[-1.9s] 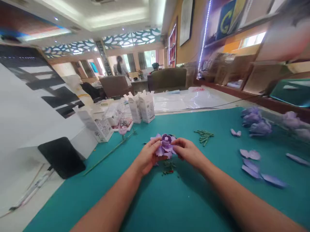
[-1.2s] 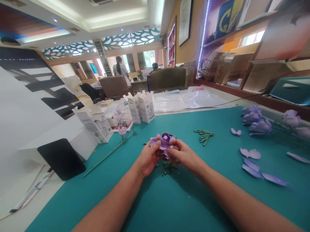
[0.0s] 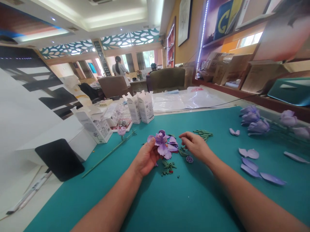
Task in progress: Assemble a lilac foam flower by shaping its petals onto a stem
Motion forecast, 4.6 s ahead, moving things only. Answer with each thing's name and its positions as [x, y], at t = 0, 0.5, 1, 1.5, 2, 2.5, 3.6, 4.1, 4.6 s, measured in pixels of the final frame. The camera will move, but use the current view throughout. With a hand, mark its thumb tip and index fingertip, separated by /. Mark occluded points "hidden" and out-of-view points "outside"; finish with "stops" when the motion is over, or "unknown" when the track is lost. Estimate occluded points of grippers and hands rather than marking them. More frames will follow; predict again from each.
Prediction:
lilac foam petal: [168, 155] [167, 154] [169, 151] [171, 147] [170, 148] [171, 148] [171, 149] [172, 149] [168, 148]
left hand: [155, 137]/[162, 140] [153, 136]/[162, 138] [153, 136]/[163, 137] [154, 135]/[163, 138] [157, 137]/[161, 140] [160, 139]/[163, 141] [162, 142]/[165, 141] [164, 143]/[166, 142] [160, 139]/[164, 140]
right hand: [182, 139]/[178, 139] [165, 156]/[165, 153] [166, 155]/[167, 157] [175, 145]/[177, 149] [172, 146]/[177, 153] [173, 147]/[178, 153] [173, 147]/[179, 152] [173, 147]/[180, 152] [168, 147]/[174, 154]

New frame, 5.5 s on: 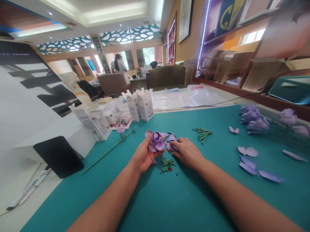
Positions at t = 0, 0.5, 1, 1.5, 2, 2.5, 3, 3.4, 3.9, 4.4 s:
left hand: [152, 133]/[160, 137] [154, 134]/[160, 138] [157, 138]/[158, 139] [157, 138]/[158, 139] [156, 136]/[159, 139] [157, 137]/[161, 140] [158, 138]/[163, 141] stops
right hand: [173, 152]/[171, 146] [177, 149]/[175, 148] [177, 140]/[173, 135] [170, 144]/[175, 147] [167, 147]/[173, 150] stops

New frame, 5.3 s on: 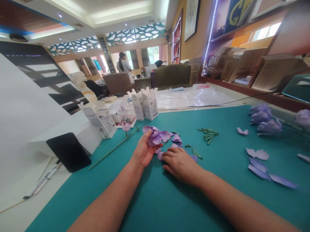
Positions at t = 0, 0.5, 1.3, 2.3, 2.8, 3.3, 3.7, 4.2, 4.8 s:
lilac foam flower head: [156, 136] [157, 137] [160, 138] [164, 139] stops
lilac foam petal: [160, 155] [166, 153] [176, 149] hidden hidden [175, 147] [173, 147] [172, 146] [171, 145]
left hand: [151, 130]/[154, 133] [153, 131]/[156, 134] [156, 132]/[159, 134] [160, 134]/[163, 137] [162, 135]/[160, 134] [163, 135]/[158, 132] stops
right hand: [164, 166]/[162, 162] [168, 156]/[164, 153] [178, 141]/[176, 142] [172, 145]/[175, 152] [170, 147]/[173, 154] [176, 142]/[179, 142] [173, 141]/[179, 145] [172, 142]/[176, 152] [172, 142]/[175, 154]

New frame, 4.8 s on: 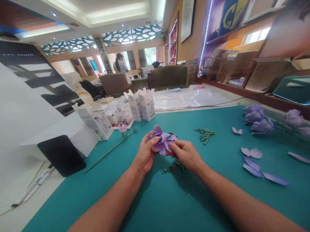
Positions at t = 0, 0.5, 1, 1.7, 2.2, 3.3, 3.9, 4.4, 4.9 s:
left hand: [159, 137]/[155, 133] [161, 138]/[158, 134] [161, 139]/[158, 133] [159, 137]/[156, 134] [160, 138]/[158, 136] [157, 136]/[157, 135] [159, 138]/[160, 137] stops
right hand: [169, 144]/[172, 155] [169, 144]/[172, 155] [169, 144]/[173, 155] [167, 145]/[169, 155] [167, 147]/[169, 157] [175, 151]/[173, 153] [173, 151]/[172, 153] [176, 145]/[175, 147] [175, 141]/[176, 139]

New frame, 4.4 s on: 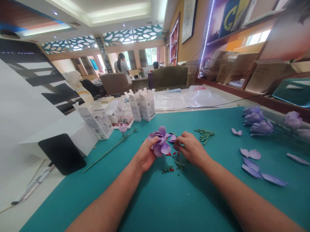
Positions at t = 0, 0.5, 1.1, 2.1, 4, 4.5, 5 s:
right hand: [176, 145]/[175, 147] [175, 141]/[176, 139] [173, 141]/[177, 146] [173, 141]/[176, 147] [179, 142]/[173, 138] [177, 145]/[174, 148] [174, 144]/[173, 147]

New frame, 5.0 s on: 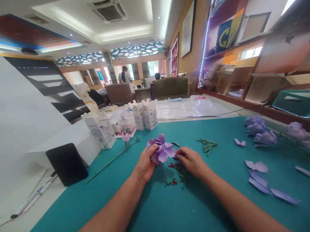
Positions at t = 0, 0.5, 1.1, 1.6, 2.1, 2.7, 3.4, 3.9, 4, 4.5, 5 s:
lilac foam flower head: [161, 149] [161, 149] [167, 153] stops
left hand: [158, 144]/[159, 146] [158, 144]/[160, 146] [162, 147]/[166, 148] [164, 149]/[167, 149] [166, 150]/[168, 147] [166, 150]/[166, 147] [169, 152]/[166, 147] [170, 153]/[167, 147] stops
right hand: [177, 155]/[176, 158] [173, 155]/[173, 155] [175, 155]/[173, 156] [174, 153]/[173, 155] [176, 152]/[178, 150] [180, 146]/[184, 151] [177, 150]/[182, 154] [176, 150]/[182, 155] [176, 150]/[182, 155] stops

